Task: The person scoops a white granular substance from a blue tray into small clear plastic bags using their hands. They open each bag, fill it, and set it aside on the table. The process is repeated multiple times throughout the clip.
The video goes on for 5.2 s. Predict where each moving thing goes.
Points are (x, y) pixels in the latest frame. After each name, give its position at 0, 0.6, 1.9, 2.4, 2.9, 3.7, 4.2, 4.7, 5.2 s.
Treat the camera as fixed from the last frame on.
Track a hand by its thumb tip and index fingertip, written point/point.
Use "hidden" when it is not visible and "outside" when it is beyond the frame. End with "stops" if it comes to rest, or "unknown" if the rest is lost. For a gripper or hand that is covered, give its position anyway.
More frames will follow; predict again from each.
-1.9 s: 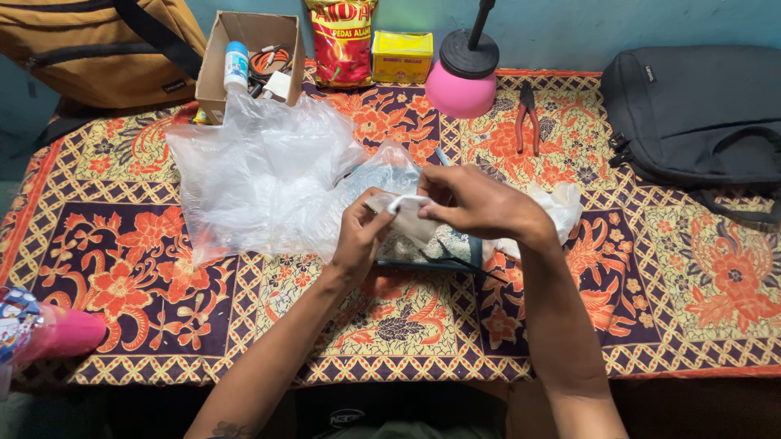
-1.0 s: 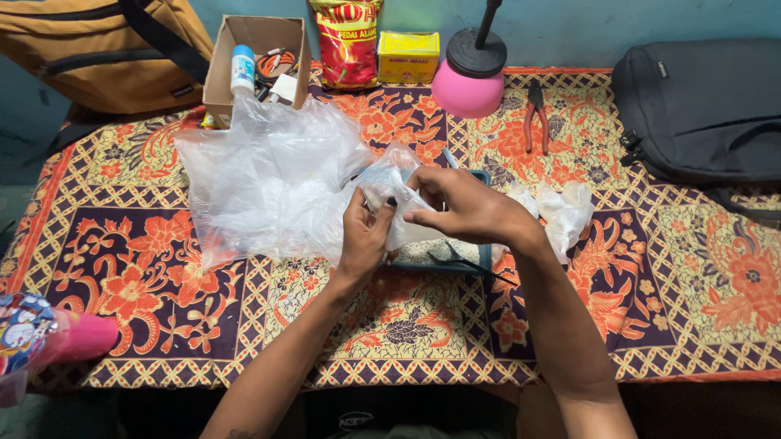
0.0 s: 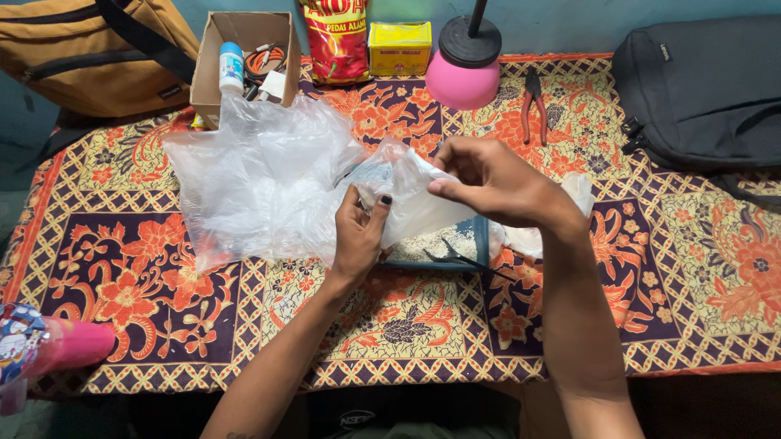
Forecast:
clear plastic bag: (417, 199) (425, 187) (422, 177) (424, 175) (420, 176) (394, 209) (403, 165) (404, 157) (411, 174)
left hand: (386, 198)/(385, 192) (386, 199)/(384, 193) (360, 188)/(361, 180) (366, 191)/(367, 190) (351, 189)/(355, 192) (330, 170)/(321, 164) (350, 109)/(341, 106) (360, 106)/(347, 103) (366, 115)/(355, 107)
right hand: (432, 190)/(443, 182) (453, 179)/(454, 163) (477, 133)/(486, 131) (470, 120)/(473, 136) (480, 110)/(479, 122) (450, 204)/(463, 201) (471, 195)/(482, 196) stops

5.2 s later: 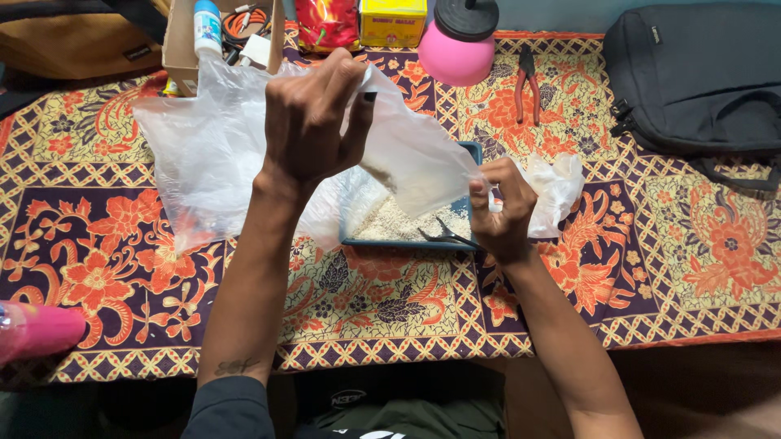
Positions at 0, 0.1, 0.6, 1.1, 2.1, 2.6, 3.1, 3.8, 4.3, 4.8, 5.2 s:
clear plastic bag: (415, 152) (416, 147) (421, 154) (463, 175) (450, 168) (459, 173) (480, 168) (472, 179) (476, 165) (486, 164) (417, 129)
left hand: (372, 84)/(360, 74) (374, 89)/(362, 79) (394, 109)/(386, 90) (459, 158)/(441, 145) (455, 152)/(447, 124) (433, 155)/(441, 125) (458, 163)/(470, 110) (459, 152)/(466, 124) (463, 161)/(462, 103) (451, 145)/(449, 129) (391, 81)/(379, 77)
right hand: (471, 178)/(480, 181) (467, 179)/(479, 180) (465, 177)/(471, 179) (435, 191)/(460, 169) (452, 180)/(456, 173) (443, 190)/(452, 177) (462, 178)/(463, 170) (463, 181)/(466, 171) (470, 175)/(469, 175) (453, 183)/(457, 182) (455, 177)/(470, 170)

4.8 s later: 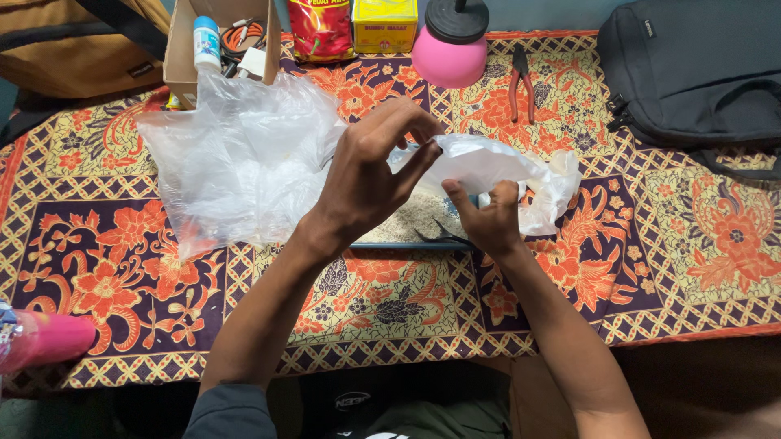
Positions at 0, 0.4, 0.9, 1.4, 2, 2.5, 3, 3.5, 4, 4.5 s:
clear plastic bag: (478, 165) (405, 133) (265, 171) (276, 200) stops
clear plastic bag: (550, 189) (550, 189) (537, 179) (516, 141) (442, 185) (456, 190) (424, 202) (411, 206) stops
left hand: (437, 147)/(433, 132) (376, 88)/(364, 85) (214, 93)/(182, 54) (368, 135)/(353, 87) (416, 178)/(423, 167) (429, 195)/(428, 189) (397, 206)/(401, 196) (395, 202)/(398, 191) (393, 195)/(394, 188) (404, 210)/(404, 201)
right hand: (446, 185)/(451, 184) (448, 179)/(463, 171) (531, 192)/(531, 168) (523, 161)/(516, 139) (447, 184)/(451, 179) (464, 179)/(472, 174) (461, 179)/(464, 178) (434, 200)/(439, 169) (427, 202)/(437, 194) (430, 204)/(445, 204)

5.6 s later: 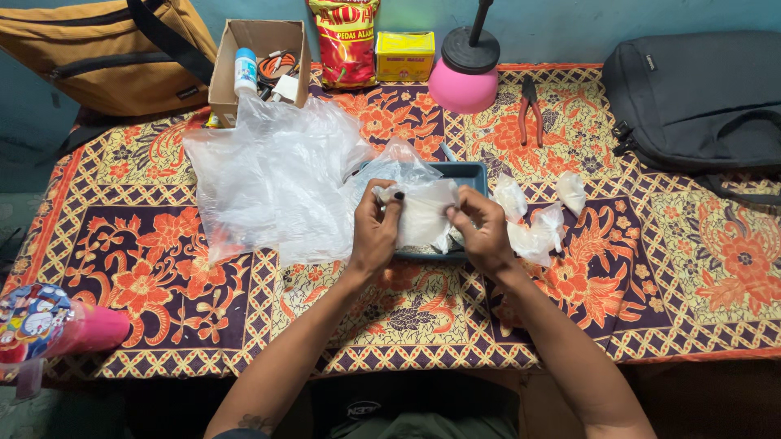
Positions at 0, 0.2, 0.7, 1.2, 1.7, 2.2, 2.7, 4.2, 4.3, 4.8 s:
clear plastic bag: (422, 211) (430, 206) (432, 202) (445, 200) (448, 195) (438, 189) (428, 188) (420, 197) (421, 196) (411, 191)
left hand: (400, 197)/(403, 194) (401, 199)/(402, 195) (398, 195)/(400, 195) (394, 194)/(394, 191) (391, 192)/(392, 190) (378, 183)/(378, 179) (366, 179)/(368, 181) (355, 172)/(360, 167) (352, 172)/(357, 161) (354, 168)/(349, 160)
right hand: (450, 211)/(451, 219) (467, 204)/(447, 202) (470, 190)/(467, 200) (503, 173)/(496, 176) (521, 165)/(518, 165) (512, 166)/(520, 161) (487, 177)/(496, 159) (484, 182)/(485, 180) (477, 184)/(484, 181) (463, 187)/(468, 183)

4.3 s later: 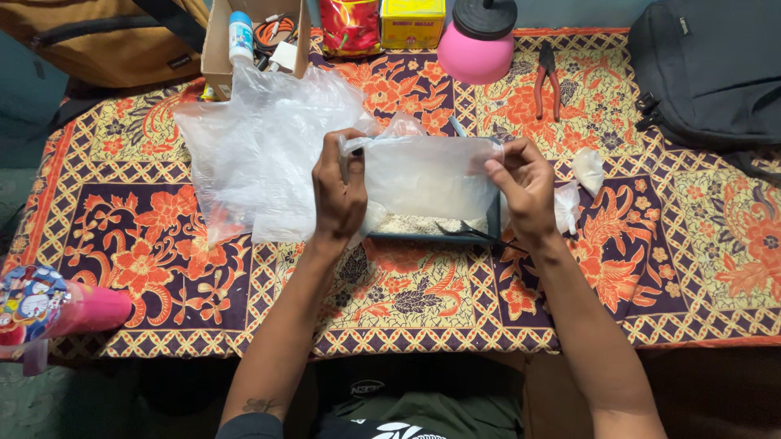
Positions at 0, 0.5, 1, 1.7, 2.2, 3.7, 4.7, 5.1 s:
clear plastic bag: (427, 176) (416, 171) (421, 159) (426, 155) (446, 162) (483, 153) (496, 146) (508, 128)
clear plastic bag: hidden hidden hidden hidden hidden (370, 167) (330, 153) (330, 153)
left hand: (354, 150)/(359, 138) (356, 145)/(350, 136) (383, 131)/(366, 112) (398, 119)/(385, 101) (447, 128)/(445, 102) (352, 174)/(349, 147) (439, 198)/(431, 151) (414, 181)/(415, 180)
right hand: (487, 163)/(495, 159) (473, 166)/(478, 162) (474, 164)/(477, 166) (475, 166)/(477, 165) (459, 179)/(474, 158) (499, 156)/(504, 150) (509, 156)/(513, 147) (522, 146)/(527, 143)

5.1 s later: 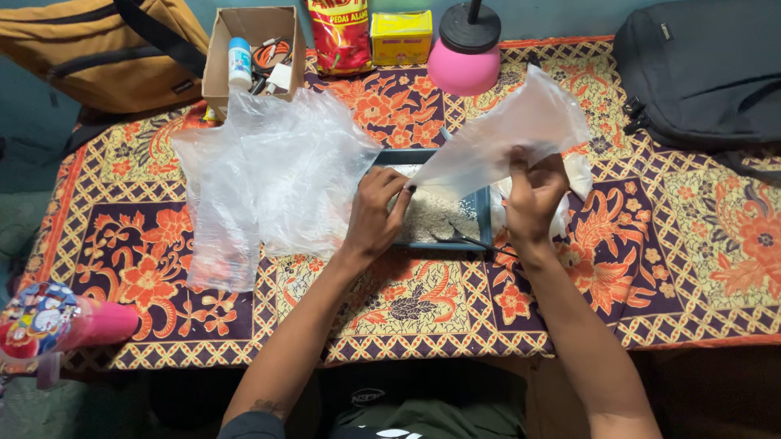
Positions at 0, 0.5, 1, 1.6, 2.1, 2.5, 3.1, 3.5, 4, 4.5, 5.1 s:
clear plastic bag: (500, 134) (495, 139) (492, 139) (480, 146) (422, 137) (359, 128) (345, 151) stops
clear plastic bag: (513, 177) (513, 177) (513, 177) (513, 177) (513, 177) (513, 177) (519, 170) (491, 162) (474, 176) (475, 172) (462, 182)
left hand: (410, 188)/(411, 187) (410, 192)/(414, 189) (416, 194)/(417, 190) (392, 179)/(393, 180) (336, 158)/(341, 154) (284, 157)/(287, 156) (294, 164)/(251, 147) (477, 345)/(484, 336) (420, 366)/(420, 352) (416, 375)/(415, 352) (411, 425)/(425, 387)
right hand: (512, 150)/(518, 148) (505, 152)/(507, 148) (504, 155)/(506, 149) (508, 153)/(505, 146) (528, 135)/(527, 138) (530, 162)/(538, 138) (531, 174)/(529, 161) (498, 168)/(501, 156) (475, 179)/(479, 167) (469, 179)/(476, 167) (447, 196)/(455, 178)

